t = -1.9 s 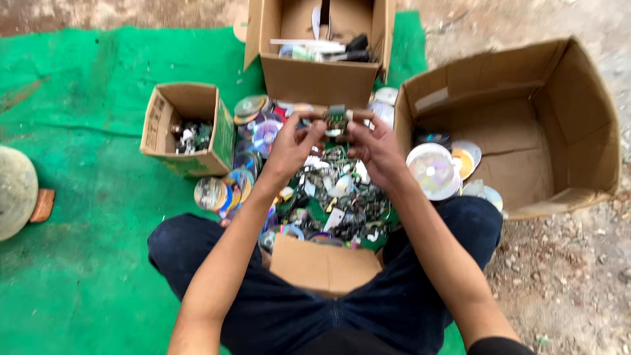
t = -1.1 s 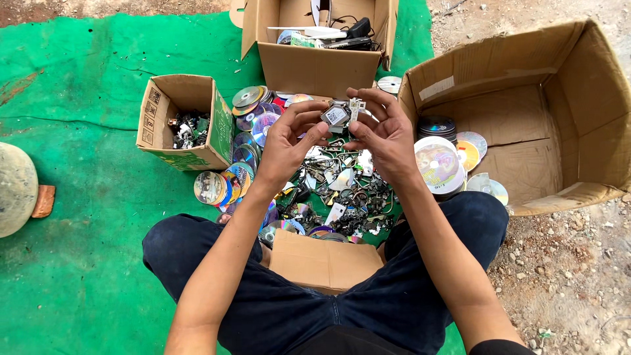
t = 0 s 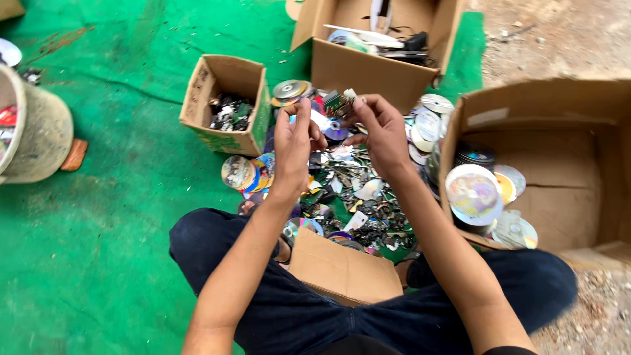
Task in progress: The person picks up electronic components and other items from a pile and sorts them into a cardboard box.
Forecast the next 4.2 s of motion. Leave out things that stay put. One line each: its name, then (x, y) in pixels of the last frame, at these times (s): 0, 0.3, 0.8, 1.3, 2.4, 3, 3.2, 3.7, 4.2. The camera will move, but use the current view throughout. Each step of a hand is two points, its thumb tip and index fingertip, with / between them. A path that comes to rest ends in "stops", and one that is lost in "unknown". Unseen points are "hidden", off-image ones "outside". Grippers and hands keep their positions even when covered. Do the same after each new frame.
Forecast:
green circuit board with silver module: (340, 102) (289, 106) (236, 111) hidden hidden hidden hidden hidden hidden
black drive mechanism with metal rod: hidden hidden hidden hidden (397, 159) (373, 118) (387, 126) (387, 128) (393, 131)
left hand: (309, 103)/(312, 111) (330, 130)/(322, 122) (290, 107)/(297, 107) (284, 100)/(273, 92) (339, 89)/(327, 78) (366, 117)/(355, 109) (380, 124)/(376, 117) (377, 132)/(377, 123) (382, 133)/(382, 119)
right hand: (358, 103)/(351, 102) (274, 90)/(277, 93) (232, 108)/(231, 109) (344, 162)/(340, 158) (390, 167)/(392, 157) (370, 131)/(378, 111) (380, 140)/(389, 117) (404, 137)/(395, 129) (412, 134)/(401, 129)

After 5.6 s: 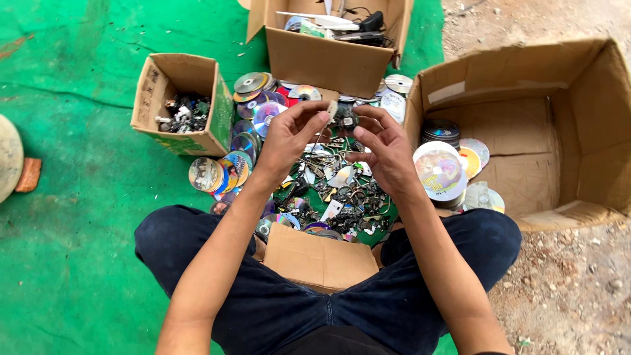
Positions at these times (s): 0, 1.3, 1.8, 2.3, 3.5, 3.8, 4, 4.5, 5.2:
black drive mechanism with metal rod: (341, 116) (353, 122) (311, 99) (270, 89) hidden hidden hidden hidden hidden
small round motor with circuit board: hidden hidden hidden hidden hidden hidden (359, 152) (346, 132) (346, 128)
left hand: (327, 114)/(330, 104) (316, 114)/(323, 132) (278, 97)/(276, 92) (245, 123)/(234, 110) (263, 116)/(239, 81) (303, 122)/(292, 86) (307, 126)/(300, 93) (298, 114)/(285, 82) (341, 137)/(340, 115)
right hand: (356, 130)/(355, 111) (355, 133)/(363, 116) (324, 122)/(326, 107) (276, 100)/(275, 90) (333, 162)/(333, 162) (360, 160)/(360, 157) (352, 154)/(364, 151) (352, 132)/(353, 131) (364, 130)/(357, 123)

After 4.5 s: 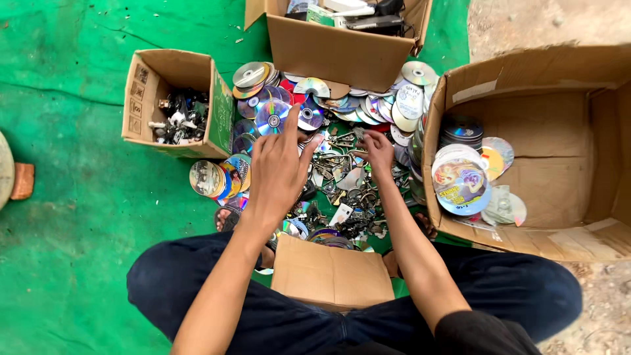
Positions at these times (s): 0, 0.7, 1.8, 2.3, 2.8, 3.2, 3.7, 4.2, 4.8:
small round motor with circuit board: (360, 135) (371, 163) (379, 167) (302, 133) (194, 118) hidden hidden hidden hidden
black and silver optical pickup: hidden hidden hidden hidden hidden hidden (363, 146) (357, 130) (367, 158)
left hand: (312, 141)/(297, 105) (367, 180)/(364, 150) (378, 190)/(376, 150) (275, 156)/(279, 148) (244, 166)/(256, 155) (251, 161)/(247, 149) (278, 138)/(266, 127) (290, 136)/(273, 120) (357, 169)/(353, 151)
right hand: (367, 136)/(368, 134) (391, 164)/(383, 152) (402, 170)/(401, 155) (308, 128)/(305, 120) (192, 119)/(191, 112) (309, 159)/(308, 152) (358, 148)/(366, 141) (364, 130)/(362, 131) (385, 164)/(380, 161)

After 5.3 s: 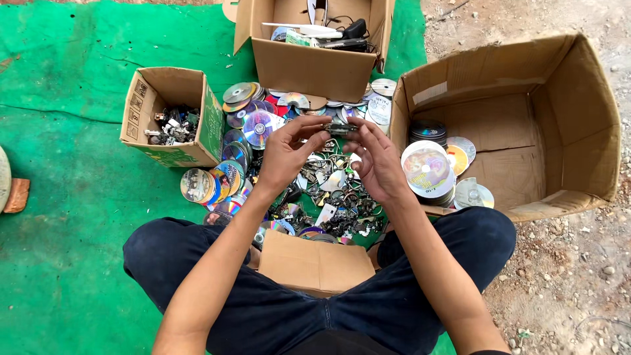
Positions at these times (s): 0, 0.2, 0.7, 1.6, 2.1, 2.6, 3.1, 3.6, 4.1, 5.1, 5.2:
black and silver optical pickup: (340, 128) (349, 130) (344, 128) (288, 113) (184, 120) hidden hidden hidden hidden hidden hidden
gray component with yellow patch: hidden hidden hidden hidden hidden hidden (351, 150) (341, 145) (329, 129) (338, 132) (337, 133)
left hand: (332, 134)/(332, 116) (338, 142)/(337, 120) (333, 141)/(332, 115) (291, 129)/(283, 131) (242, 127)/(250, 120) (221, 116)/(214, 109) (252, 109)/(239, 102) (261, 103)/(249, 95) (304, 130)/(300, 108) (321, 137)/(325, 129) (320, 135)/(323, 129)
right hand: (362, 129)/(352, 120) (363, 131)/(360, 117) (360, 132)/(358, 116) (295, 107)/(295, 108) (178, 119)/(178, 120) (315, 165)/(314, 163) (344, 151)/(353, 152) (335, 145)/(340, 146) (338, 133)/(340, 119) (353, 141)/(353, 127) (355, 141)/(353, 128)

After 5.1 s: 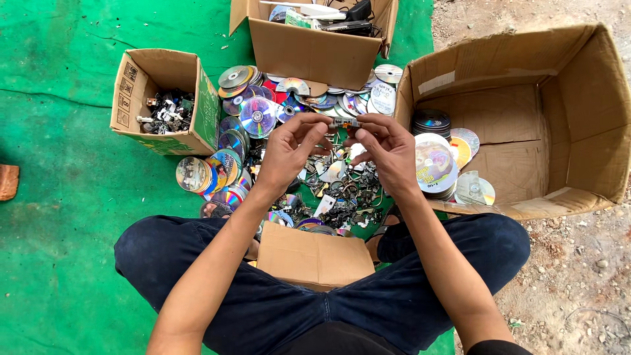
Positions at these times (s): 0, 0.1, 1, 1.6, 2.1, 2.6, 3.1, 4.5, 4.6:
gray component with yellow patch: (344, 122) (343, 123) (341, 126) (336, 123) (170, 106) hidden hidden hidden hidden
left hand: (326, 128)/(330, 119) (324, 126)/(329, 119) (327, 131)/(326, 115) (313, 126)/(312, 111) (247, 115)/(246, 97) (201, 106)/(214, 94) (236, 105)/(226, 94) (267, 89)/(259, 76) (272, 90)/(264, 78)
right hand: (359, 132)/(359, 117) (362, 132)/(360, 118) (355, 136)/(357, 120) (349, 127)/(347, 116) (176, 98)/(172, 96) (197, 117)/(189, 115) (346, 153)/(346, 150) (334, 110)/(338, 102) (330, 104)/(333, 97)

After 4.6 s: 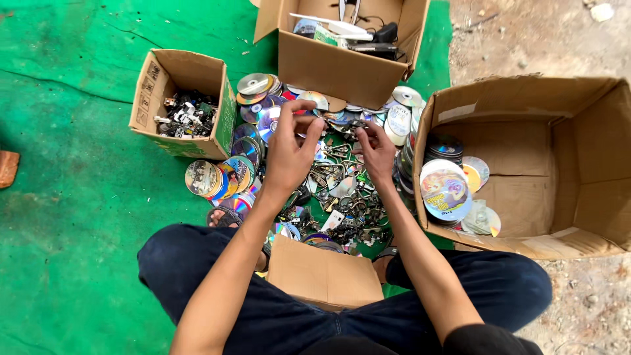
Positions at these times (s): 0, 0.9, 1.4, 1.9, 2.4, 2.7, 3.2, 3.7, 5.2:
black component with green circuit board: (358, 125) (380, 158) (393, 164) (396, 163) (320, 126) (195, 121) hidden hidden hidden
left hand: (319, 120)/(311, 106) (369, 166)/(368, 151) (373, 171)/(382, 161) (381, 175)/(382, 145) (314, 140)/(309, 129) (313, 155)/(308, 140) (275, 139)/(282, 129) (299, 132)/(290, 123) (303, 118)/(298, 111)
right hand: (360, 130)/(362, 122) (394, 167)/(389, 149) (404, 176)/(410, 145) (402, 182)/(410, 150) (329, 135)/(321, 123) (203, 117)/(197, 108) (248, 150)/(246, 145) (364, 177)/(362, 174) (328, 136)/(330, 139)

